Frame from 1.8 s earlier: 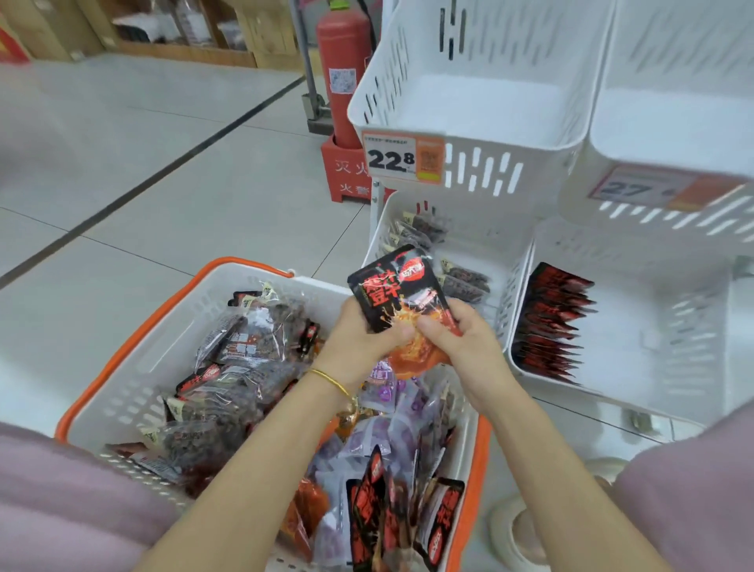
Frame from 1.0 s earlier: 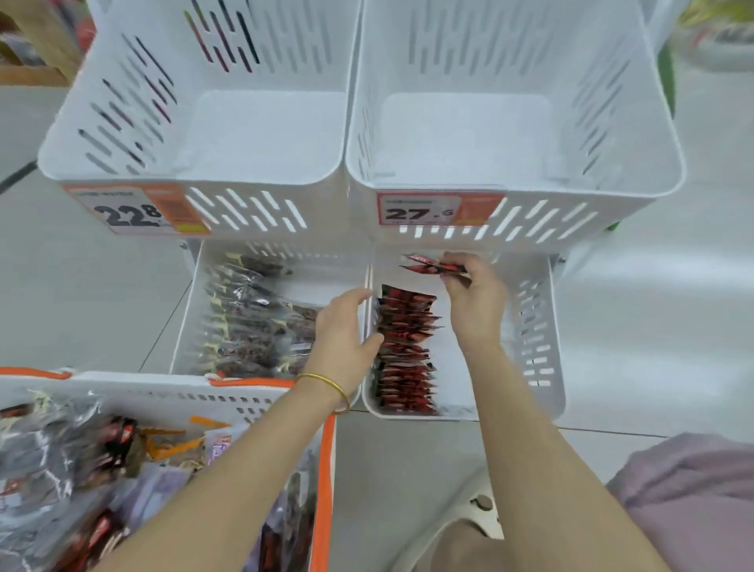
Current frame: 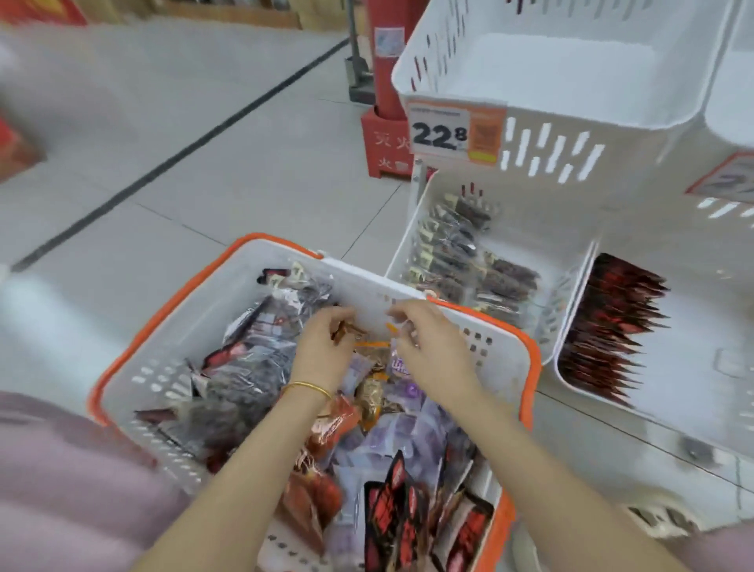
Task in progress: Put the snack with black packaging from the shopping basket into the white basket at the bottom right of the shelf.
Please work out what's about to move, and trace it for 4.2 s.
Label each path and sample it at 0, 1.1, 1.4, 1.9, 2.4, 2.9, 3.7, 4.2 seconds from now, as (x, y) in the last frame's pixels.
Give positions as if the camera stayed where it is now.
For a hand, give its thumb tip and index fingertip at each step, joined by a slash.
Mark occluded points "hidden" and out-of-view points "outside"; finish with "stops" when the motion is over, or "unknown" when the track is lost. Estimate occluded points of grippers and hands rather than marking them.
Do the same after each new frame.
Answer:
black and orange snack packets: hidden (346, 329) (346, 325) (399, 320) (552, 311) (687, 263) (632, 258) (632, 260)
left hand: (345, 336)/(351, 311) (293, 329)/(300, 306) (286, 327)/(291, 305) (387, 346)/(370, 308) (532, 341)/(524, 295) (602, 309)/(600, 264) (542, 297)/(556, 257) (361, 343)/(371, 321)
right hand: (403, 329)/(387, 309) (333, 333)/(343, 336) (318, 326)/(333, 333) (399, 317)/(423, 296) (560, 322)/(567, 296) (709, 276)/(703, 255) (644, 258)/(640, 243) (434, 368)/(419, 354)

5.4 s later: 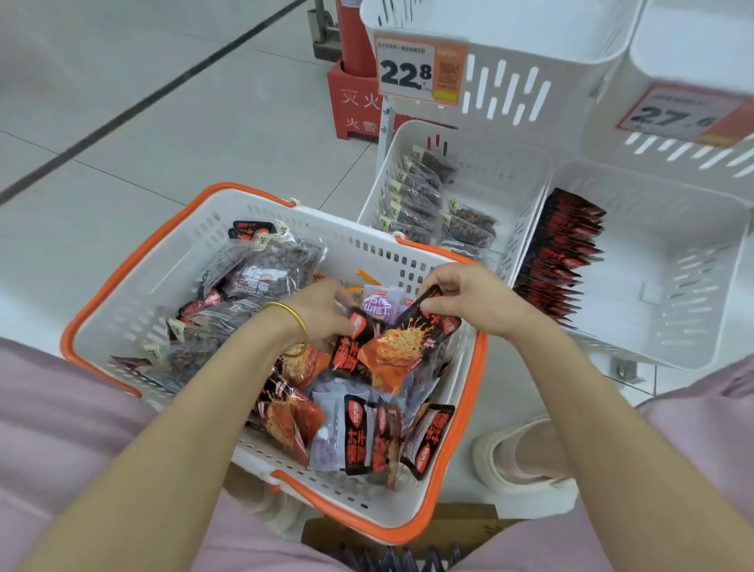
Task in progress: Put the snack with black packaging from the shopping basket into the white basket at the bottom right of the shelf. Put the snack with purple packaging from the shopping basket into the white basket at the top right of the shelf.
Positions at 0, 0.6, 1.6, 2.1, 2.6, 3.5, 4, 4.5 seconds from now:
black and orange snack packets: (398, 342) (402, 293) (526, 251) (647, 213) (591, 191) stops
left hand: (355, 327)/(357, 308) (361, 233)/(375, 240) (509, 263)/(501, 190) (561, 253)/(565, 203) (559, 251)/(563, 207) (534, 246)/(535, 204) (376, 285)/(382, 265) (371, 383)/(371, 349)
right hand: (421, 305)/(420, 300) (420, 272)/(432, 264) (530, 255)/(542, 236) (665, 219)/(660, 210) (612, 203)/(608, 193) (625, 192)/(602, 202) (461, 295)/(441, 277) (384, 344)/(407, 360)

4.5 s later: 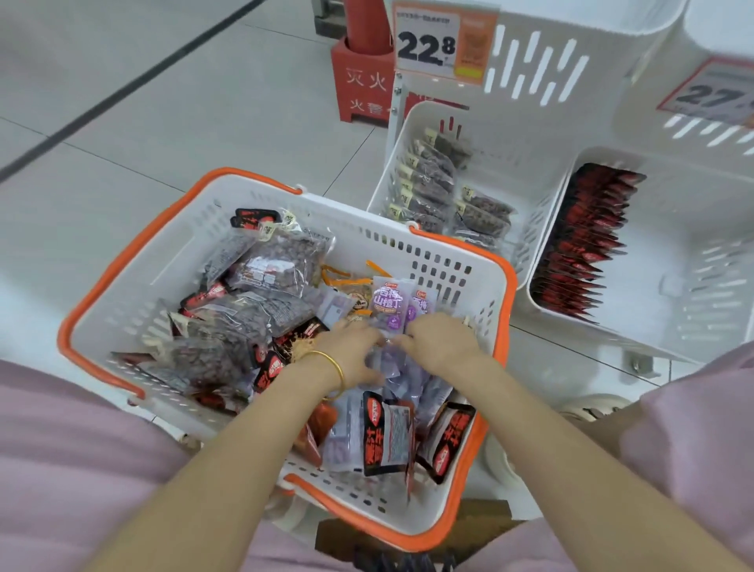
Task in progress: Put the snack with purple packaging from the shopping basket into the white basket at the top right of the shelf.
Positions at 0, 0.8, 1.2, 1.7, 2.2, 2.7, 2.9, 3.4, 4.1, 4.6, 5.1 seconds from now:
purple snack packets: (391, 360) (409, 295) (540, 198) outside outside (726, 45) stops
purple snack packets: hidden hidden hidden hidden hidden hidden (392, 304) (392, 304) (421, 274) (438, 272) (458, 231)
left hand: (383, 380)/(382, 344) (380, 252)/(379, 253) (488, 117)/(510, 167) outside (700, 47)/outside (633, 77)/outside (471, 192)/(495, 151) (370, 270)/(387, 246) (423, 272)/(405, 210) (427, 248)/(417, 232) (475, 199)/(464, 129)
right hand: (396, 340)/(421, 357) (429, 263)/(431, 256) (549, 142)/(562, 136) outside outside outside (584, 121)/(565, 104) (424, 298)/(424, 282) (448, 256)/(449, 237) (486, 230)/(478, 230) (461, 236)/(469, 201)

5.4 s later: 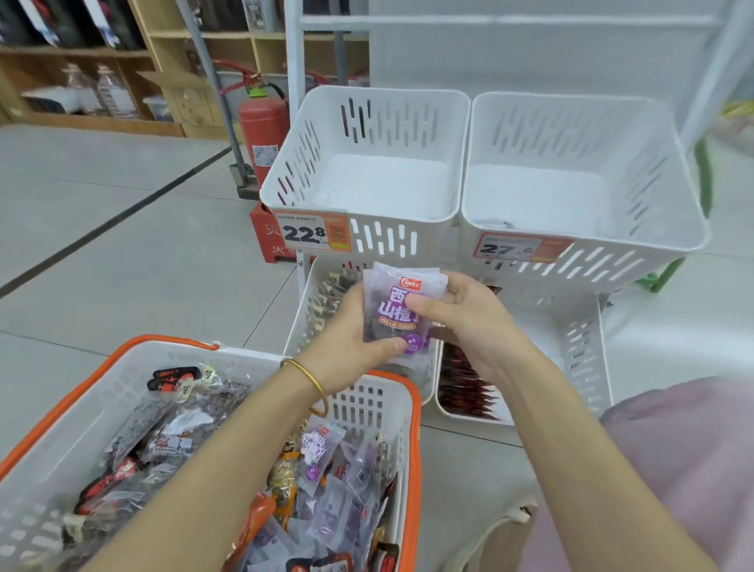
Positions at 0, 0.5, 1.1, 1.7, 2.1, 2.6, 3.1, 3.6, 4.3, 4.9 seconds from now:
purple snack packets: (402, 307) (536, 161) (492, 209) (496, 203) stops
clear bags of dark seeds: hidden hidden hidden hidden hidden hidden hidden (326, 424) (293, 431) (301, 430)
left hand: (402, 340)/(397, 288) (495, 228)/(483, 178) (478, 239)/(478, 195) (327, 416)/(334, 391) (313, 436)/(324, 416) (261, 442)/(271, 424) (284, 445)/(293, 427) (300, 419)/(293, 396) (268, 439)/(254, 430) (223, 410)/(179, 378)
right hand: (406, 303)/(403, 282) (542, 163)/(566, 140) (514, 210)/(499, 210) (395, 411)/(388, 372) (384, 439)/(365, 430) (356, 435)/(355, 440) (377, 452)/(363, 444) (338, 422)/(327, 414) (302, 409)/(308, 385) (311, 421)/(314, 393)

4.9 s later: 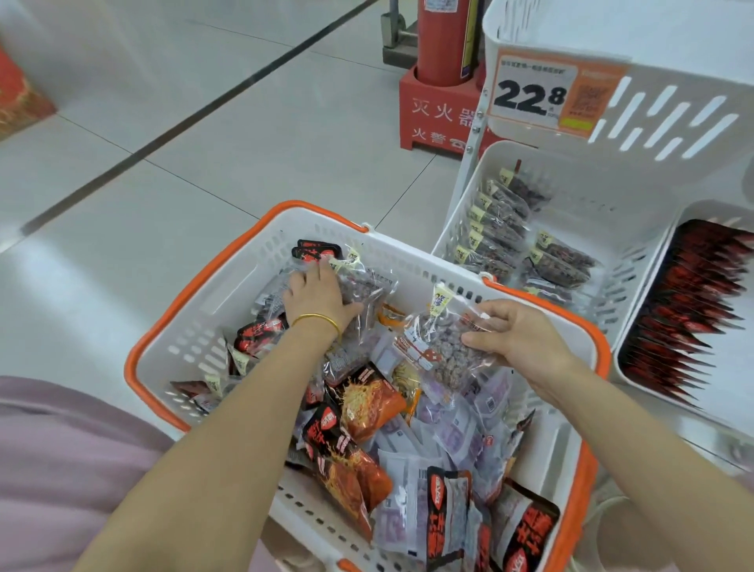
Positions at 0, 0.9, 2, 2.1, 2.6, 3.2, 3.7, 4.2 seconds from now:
clear bags of dark seeds: (441, 344) (471, 308) (625, 219) (602, 222) (568, 238) (565, 231) stops
clear bags of dark seeds: hidden hidden (379, 277) (379, 277) (379, 277) (347, 295) (360, 301) (472, 318)
left hand: (361, 300)/(322, 256) (450, 269)/(454, 261) (556, 278)/(536, 216) (552, 279)/(537, 216) (551, 266)/(535, 216) (325, 307)/(296, 268) (287, 244)/(288, 239) (432, 260)/(433, 260)
right hand: (459, 340)/(463, 311) (512, 303)/(517, 288) (635, 236)/(655, 202) (624, 237)/(631, 207) (597, 226)/(597, 212) (366, 298)/(392, 301) (389, 290)/(391, 287) (519, 289)/(527, 299)

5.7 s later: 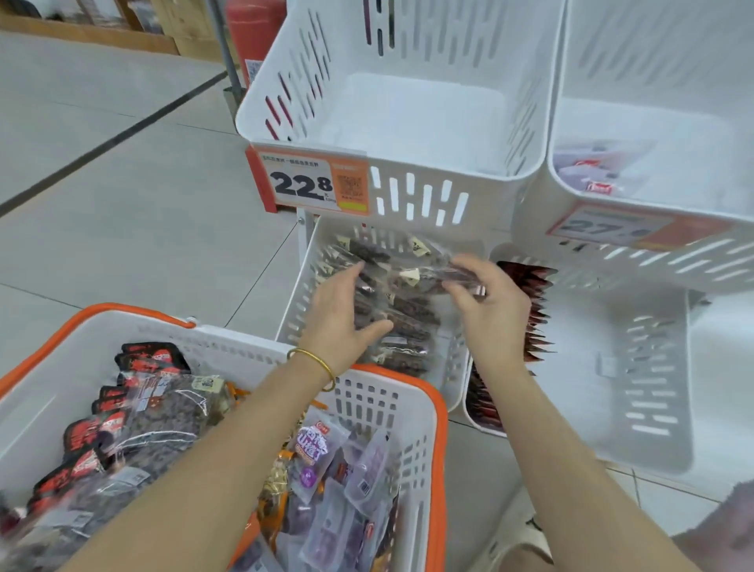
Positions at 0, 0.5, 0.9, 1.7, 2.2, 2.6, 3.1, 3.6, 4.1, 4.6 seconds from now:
clear bags of dark seeds: (430, 271) (439, 264) (442, 266) (411, 266) (403, 261) (402, 256) (403, 257) (399, 252) stops
left hand: (390, 316)/(359, 257) (390, 324)/(376, 276) (391, 324)/(380, 278) (390, 321)/(380, 278) (388, 321)/(378, 278) (389, 323)/(379, 281) (387, 321)/(377, 279) (388, 320)/(376, 278) (388, 322)/(376, 280) (371, 319)/(365, 275)
right hand: (448, 284)/(449, 259) (452, 281)/(456, 257) (455, 284)/(463, 260) (430, 298)/(429, 280) (439, 278)/(422, 254) (426, 269)/(418, 241) (425, 263)/(435, 240) (416, 265)/(447, 253) (385, 278)/(394, 259) (427, 301)/(452, 284)

